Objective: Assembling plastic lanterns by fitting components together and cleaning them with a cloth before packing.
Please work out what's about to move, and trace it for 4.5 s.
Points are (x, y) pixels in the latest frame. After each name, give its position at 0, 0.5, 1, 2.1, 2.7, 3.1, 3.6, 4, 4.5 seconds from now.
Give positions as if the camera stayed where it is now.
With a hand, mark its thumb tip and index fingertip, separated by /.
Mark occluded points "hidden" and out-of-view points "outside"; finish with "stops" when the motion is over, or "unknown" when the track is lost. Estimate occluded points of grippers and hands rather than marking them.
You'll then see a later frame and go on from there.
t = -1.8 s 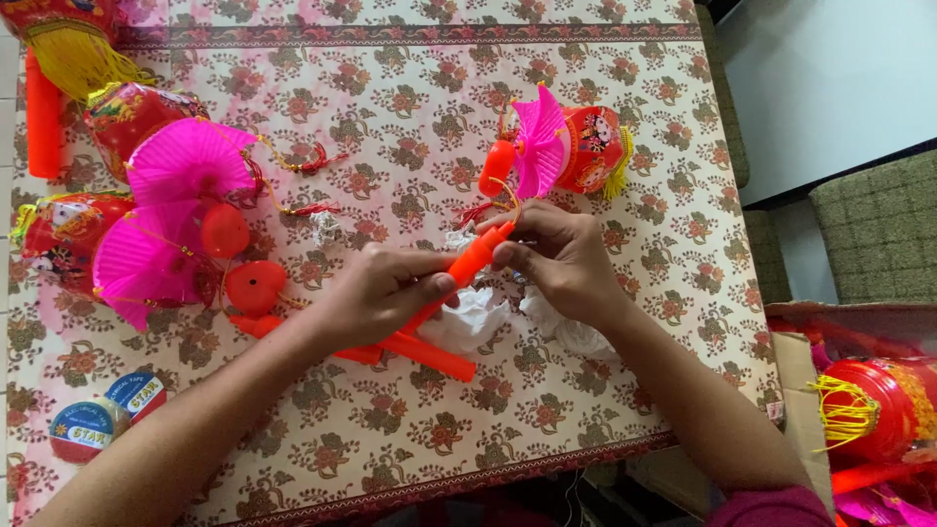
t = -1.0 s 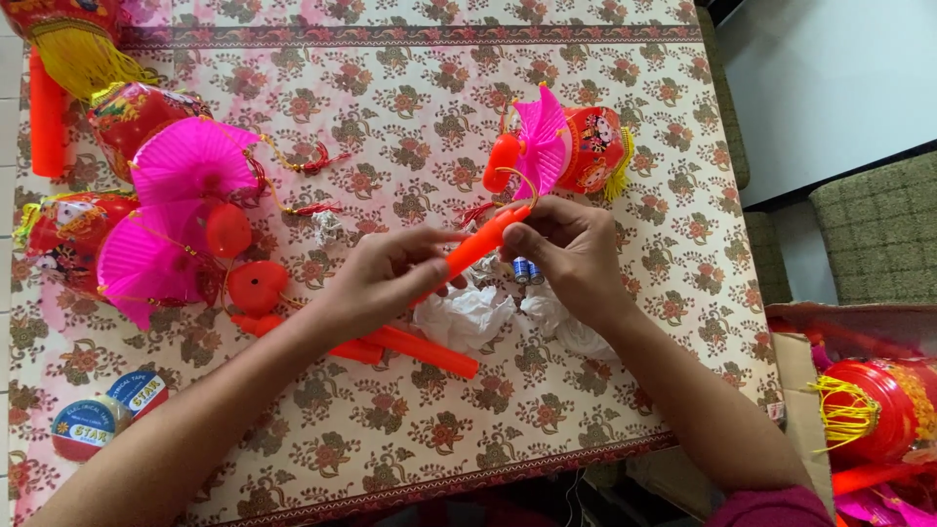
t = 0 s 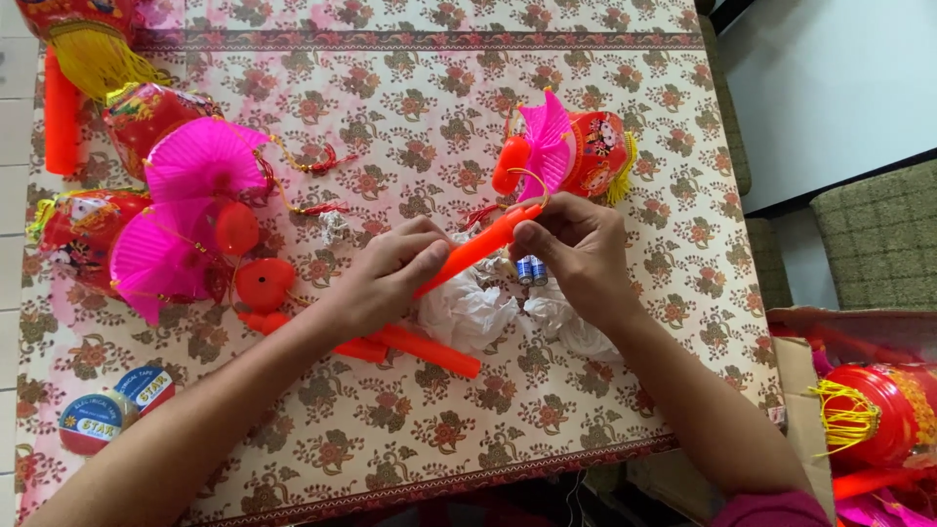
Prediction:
red lantern with pink roof and orange handle: (559, 157) (560, 155) (559, 155) (564, 156) (561, 155) (546, 158) (435, 201) (414, 181) (448, 218)
white cleaning cloth: (571, 328) (571, 328) (571, 328) (571, 328) (571, 328) (571, 328) (571, 328) (571, 328) (573, 231)
left hand: (448, 249)/(449, 278) (448, 248)/(461, 250) (467, 276)/(458, 238) (466, 282)/(458, 239) (421, 241)/(439, 233) (452, 261)/(441, 199) (416, 247)/(399, 177) (351, 218)/(376, 158) (440, 269)/(422, 173)
right hand: (512, 229)/(510, 217) (514, 224)/(514, 213) (517, 219)/(517, 208) (518, 228)/(518, 217) (595, 168)/(617, 114) (544, 185)/(595, 133) (494, 280)/(492, 200) (569, 355)/(561, 277) (561, 223)/(574, 210)

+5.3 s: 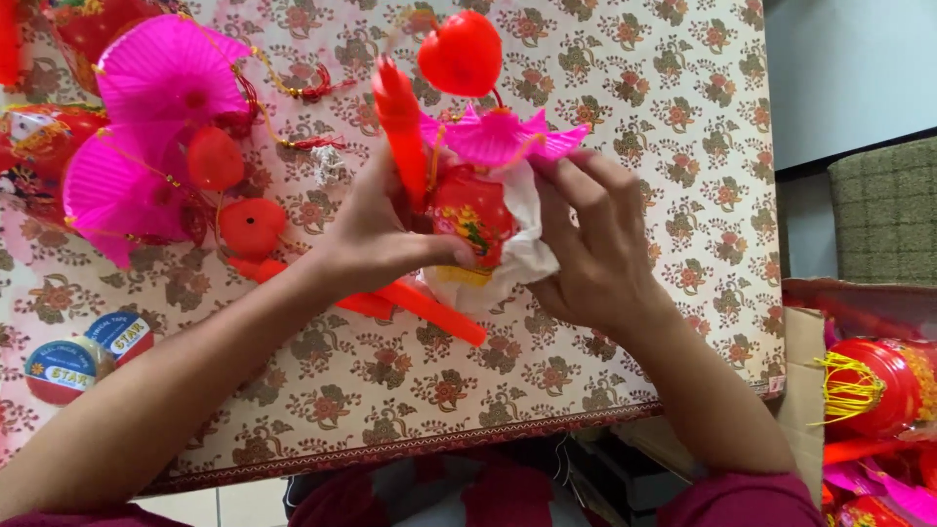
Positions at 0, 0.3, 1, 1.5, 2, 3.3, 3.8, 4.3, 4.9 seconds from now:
red lantern with pink roof and orange handle: (471, 190) (453, 140) (467, 157) (484, 185) (483, 173) (451, 142) (455, 138) (448, 150) (455, 139)
white cleaning cloth: (520, 234) (513, 199) (535, 172) (547, 214) (542, 194) (515, 187) (534, 167) (491, 206) (550, 163)
left hand: (475, 253)/(457, 157) (438, 194)/(418, 130) (440, 223)/(429, 130) (456, 257)/(434, 148) (459, 236)/(441, 156) (411, 170)/(417, 129) (422, 189)/(446, 133) (444, 210)/(433, 140) (414, 184)/(438, 125)
right hand: (502, 251)/(524, 180) (512, 231)/(493, 208) (573, 229)/(543, 160) (532, 230)/(547, 199) (487, 259)/(563, 146) (488, 266)/(528, 193) (532, 235)/(552, 184) (476, 243)/(479, 194) (523, 232)/(545, 183)

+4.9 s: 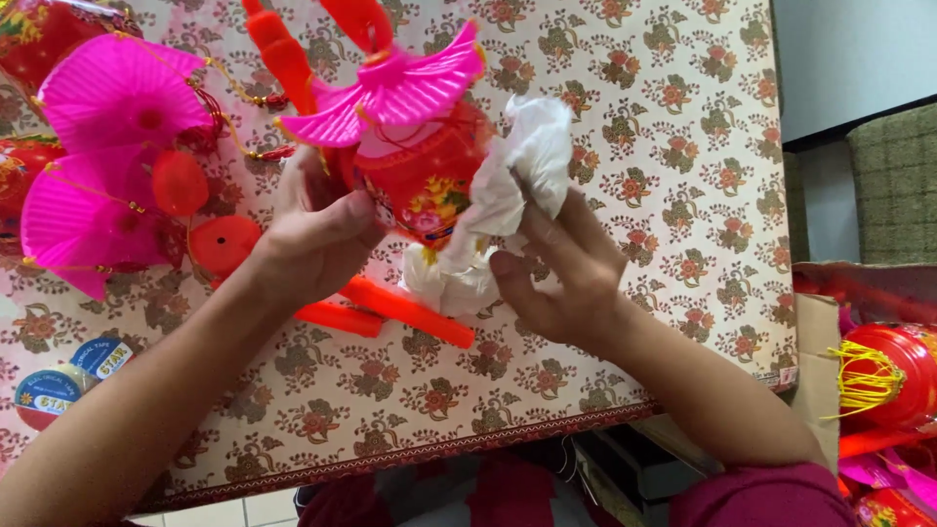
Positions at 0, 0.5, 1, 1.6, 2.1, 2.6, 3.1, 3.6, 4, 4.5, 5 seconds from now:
red lantern with pink roof and orange handle: (414, 149) (408, 132) (424, 141) (430, 177) (448, 220) (432, 188) (451, 235) (423, 179) (385, 206) (430, 207) (457, 217)
white cleaning cloth: (515, 173) (498, 179) (514, 159) (538, 190) (532, 204) (555, 154) (538, 196) (517, 209) (564, 277) (456, 267) (475, 245)
left hand: (371, 202)/(397, 134) (386, 210)/(384, 129) (383, 193)/(420, 155) (385, 219)/(403, 149) (426, 269)/(414, 165) (382, 211)/(380, 139) (420, 244)/(432, 172) (359, 170)/(397, 131) (340, 132)/(394, 153) (344, 226)/(432, 140) (429, 280)/(443, 158)
right hand: (502, 240)/(516, 191) (490, 245)/(493, 187) (506, 221)/(516, 147) (490, 250)/(504, 208) (517, 236)/(503, 161) (569, 171)/(571, 124) (521, 229)/(541, 201) (512, 258)/(508, 245) (566, 291)/(588, 272) (480, 279)/(478, 285) (507, 270)/(524, 261)

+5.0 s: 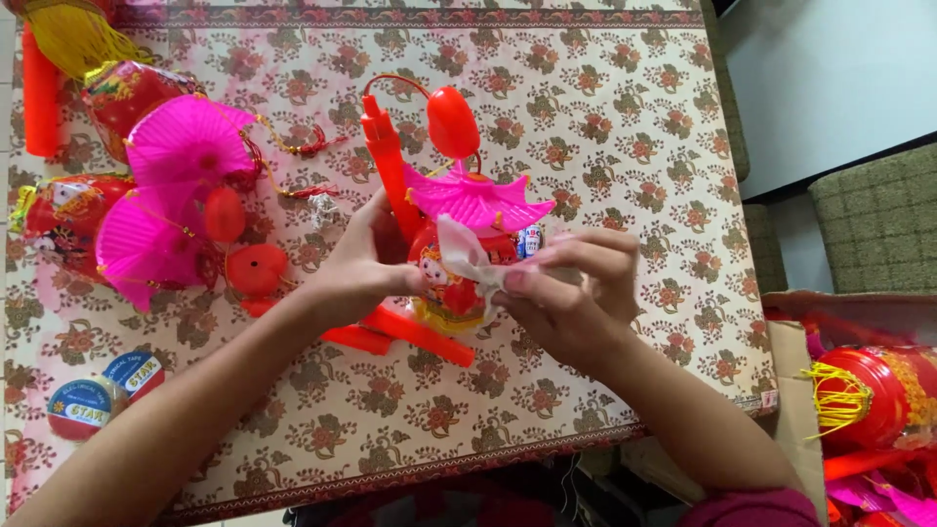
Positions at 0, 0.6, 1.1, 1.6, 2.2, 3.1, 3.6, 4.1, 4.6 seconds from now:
red lantern with pink roof and orange handle: (461, 237) (458, 230) (429, 226) (434, 240) (423, 229) (431, 239) (421, 266) (436, 289) (448, 280)
white cleaning cloth: (476, 261) (470, 255) (487, 238) (433, 284) (401, 309) (422, 318) (396, 354) (468, 369) (491, 313)
left hand: (438, 286)/(449, 191) (444, 254)/(433, 163) (382, 232)/(411, 145) (382, 210)/(394, 138) (338, 168)/(383, 130) (359, 183)/(405, 141) (356, 182)/(396, 172) (324, 177)/(396, 163) (331, 171)/(425, 153)
right hand: (503, 282)/(517, 273) (493, 272)/(495, 255) (508, 248)/(501, 240) (473, 292)/(456, 291) (460, 325)/(435, 306) (478, 304)/(448, 307) (479, 317)/(437, 340) (491, 337)/(493, 349) (513, 310)/(525, 301)

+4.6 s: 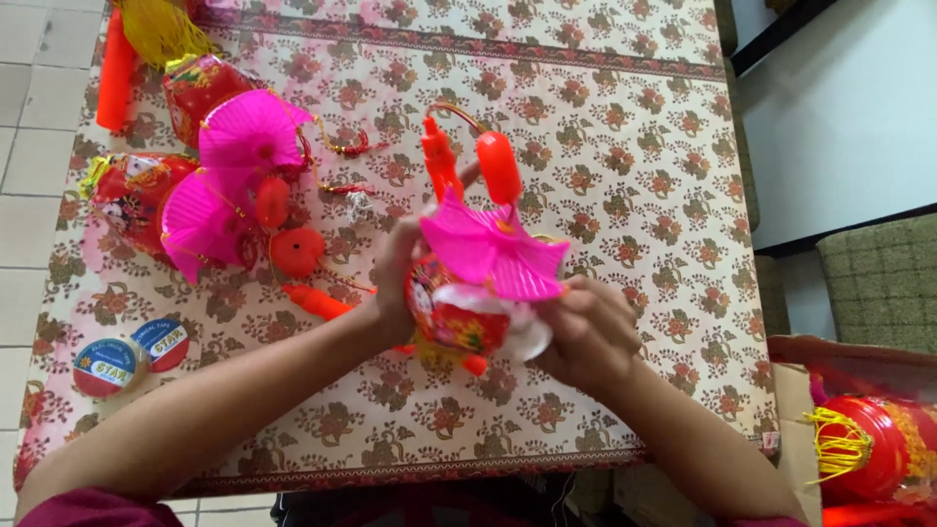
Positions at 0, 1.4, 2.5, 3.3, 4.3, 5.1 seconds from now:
red lantern with pink roof and orange handle: (471, 278) (431, 226) (471, 277) (452, 281) (448, 212) (458, 257)
white cleaning cloth: (505, 319) (486, 301) (477, 328) (476, 374) (551, 210) (523, 263)
left hand: (382, 165)/(462, 162) (365, 181)/(445, 179) (428, 226)/(451, 251) (407, 198)/(447, 204) (400, 154)/(421, 129) (402, 194)/(439, 172)
right hand: (526, 318)/(538, 310) (531, 306)/(513, 306) (519, 325)/(515, 331) (508, 351)/(496, 361) (584, 215)/(568, 213) (525, 277)/(520, 277)

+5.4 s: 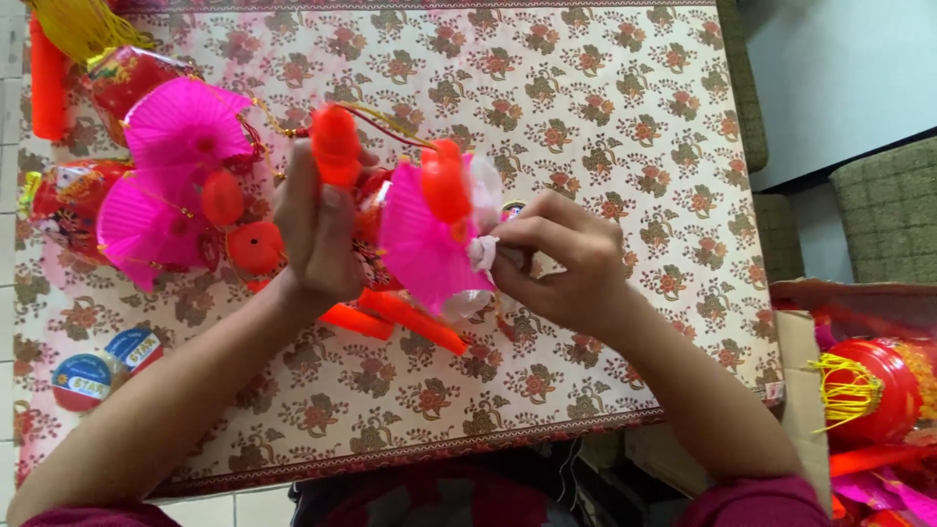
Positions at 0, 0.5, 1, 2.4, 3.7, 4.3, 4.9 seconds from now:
red lantern with pink roof and orange handle: (410, 237) (417, 271) (422, 274) (433, 296) (453, 263) (464, 261) (478, 250)
white cleaning cloth: (483, 227) (483, 237) (490, 263) (473, 269) (486, 230) (520, 234) (575, 212)
left hand: (332, 189)/(370, 156) (388, 269)/(375, 240) (401, 286)/(386, 245) (420, 313)/(403, 285) (449, 244)/(423, 260) (442, 281)/(428, 276) (437, 239)/(431, 259)
right hand: (487, 240)/(487, 244) (465, 260)/(476, 211) (475, 263)/(472, 241) (471, 294)/(464, 265) (502, 241)/(518, 191) (511, 244)/(515, 220) (576, 223)/(574, 186)

